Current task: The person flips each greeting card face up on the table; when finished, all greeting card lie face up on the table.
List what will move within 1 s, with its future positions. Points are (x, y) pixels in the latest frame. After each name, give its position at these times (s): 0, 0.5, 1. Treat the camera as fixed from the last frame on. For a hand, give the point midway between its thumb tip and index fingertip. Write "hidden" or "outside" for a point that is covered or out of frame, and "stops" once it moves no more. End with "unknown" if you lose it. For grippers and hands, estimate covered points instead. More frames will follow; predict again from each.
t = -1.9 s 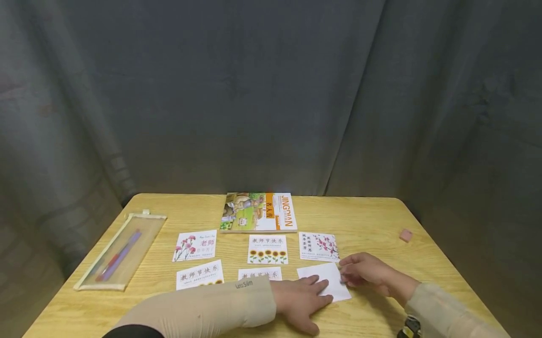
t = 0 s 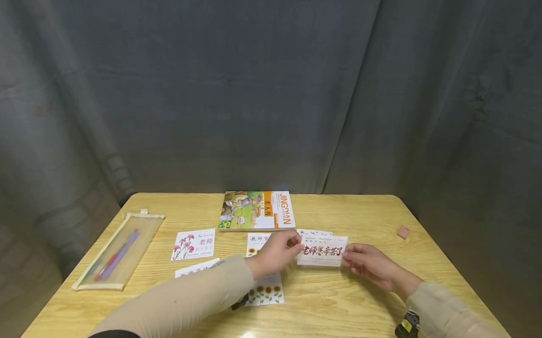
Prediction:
white greeting card with red calligraphy: (322, 251) (318, 264) hidden
right hand: (346, 259) (344, 271) unknown

